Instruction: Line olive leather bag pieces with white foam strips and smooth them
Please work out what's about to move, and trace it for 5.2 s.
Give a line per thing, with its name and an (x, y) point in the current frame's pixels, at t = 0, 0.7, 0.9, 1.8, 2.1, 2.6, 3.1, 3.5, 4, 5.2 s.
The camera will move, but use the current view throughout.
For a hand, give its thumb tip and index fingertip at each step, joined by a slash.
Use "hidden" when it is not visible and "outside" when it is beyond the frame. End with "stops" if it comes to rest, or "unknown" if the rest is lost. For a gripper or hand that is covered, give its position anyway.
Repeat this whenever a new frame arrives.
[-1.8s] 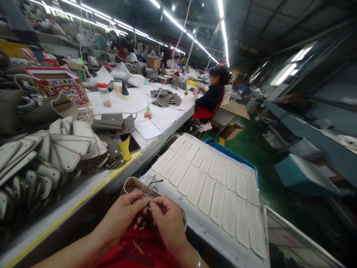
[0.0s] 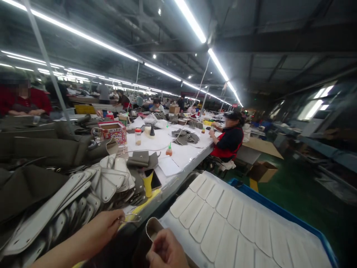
metal-framed eyeglasses: (128, 219) (107, 224) (105, 226) (99, 230) (102, 229) (106, 232) (107, 235) (108, 233) (116, 241) (115, 242)
left hand: (126, 219)/(124, 227) (109, 230)/(109, 240) (115, 237)/(113, 236) (111, 236)/(107, 235) (115, 234)/(111, 234) (120, 241)/(116, 238) (122, 239)/(117, 240) (118, 238)/(119, 236) (119, 247)/(117, 254) (121, 238)/(119, 256)
right hand: (147, 255)/(153, 248) (125, 238)/(129, 232) (122, 238)/(127, 231) (126, 234)/(130, 225) (115, 246)/(115, 248) (123, 247)/(120, 255) (125, 247)/(122, 254) (129, 243)/(126, 249) (125, 241)/(122, 247) (126, 239)/(122, 248)

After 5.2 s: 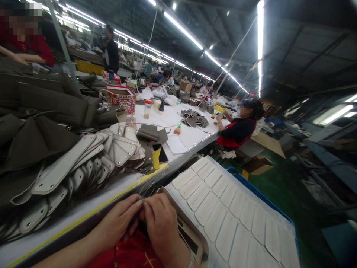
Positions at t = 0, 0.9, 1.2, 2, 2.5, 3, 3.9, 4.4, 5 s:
metal-framed eyeglasses: (138, 204) (144, 205) (145, 206) (150, 203) (154, 202) (154, 201) (156, 209) stops
left hand: (146, 203)/(142, 216) (147, 203)/(144, 222) (147, 201)/(146, 225) (153, 206)/(148, 222) (156, 206)/(151, 221) (156, 204)/(153, 220) (158, 209)/(155, 226) stops
right hand: (148, 204)/(144, 209) (149, 209)/(147, 210) (151, 210)/(150, 213) (156, 204)/(156, 203) (166, 200)/(161, 201) (164, 211)/(158, 191) (162, 214)/(160, 214) (161, 214)/(159, 214) (160, 216)/(157, 212)

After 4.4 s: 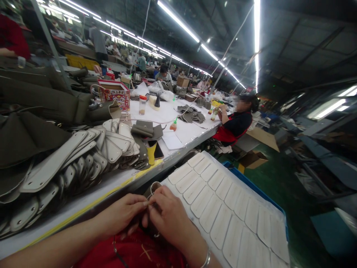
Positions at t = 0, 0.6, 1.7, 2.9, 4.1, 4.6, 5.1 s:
right hand: (152, 207)/(149, 207) (151, 208)/(147, 205) (153, 210)/(151, 209) (156, 207)/(154, 211) (153, 210)/(152, 213) (155, 213)/(147, 215) (155, 214)/(147, 215)

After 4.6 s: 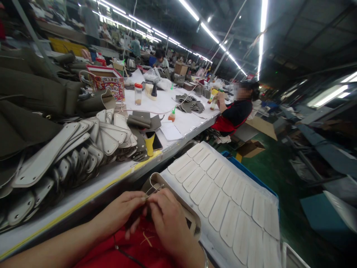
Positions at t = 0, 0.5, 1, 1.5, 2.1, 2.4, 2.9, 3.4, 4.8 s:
right hand: (154, 204)/(147, 206) (155, 204)/(147, 205) (153, 202)/(150, 204) (153, 201)/(150, 205) (154, 199)/(150, 203) (154, 198)/(153, 202) (152, 201)/(149, 206) (153, 203)/(147, 205) (160, 205)/(148, 203)

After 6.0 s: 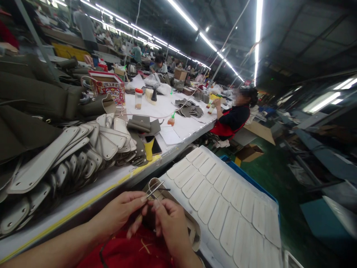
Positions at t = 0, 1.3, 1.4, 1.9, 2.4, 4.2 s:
metal-framed eyeglasses: (148, 197) (148, 203) (148, 202) (148, 195) (143, 199) (163, 214)
right hand: (155, 199)/(152, 210) (149, 204)/(149, 216) (149, 203)/(149, 214) (148, 198)/(146, 209) (154, 197)/(155, 199) (234, 222)/(214, 231)

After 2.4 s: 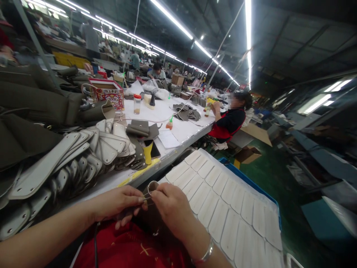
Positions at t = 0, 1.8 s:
metal-framed eyeglasses: (142, 201) (160, 211)
right hand: (153, 199)/(153, 201) (223, 215)/(206, 225)

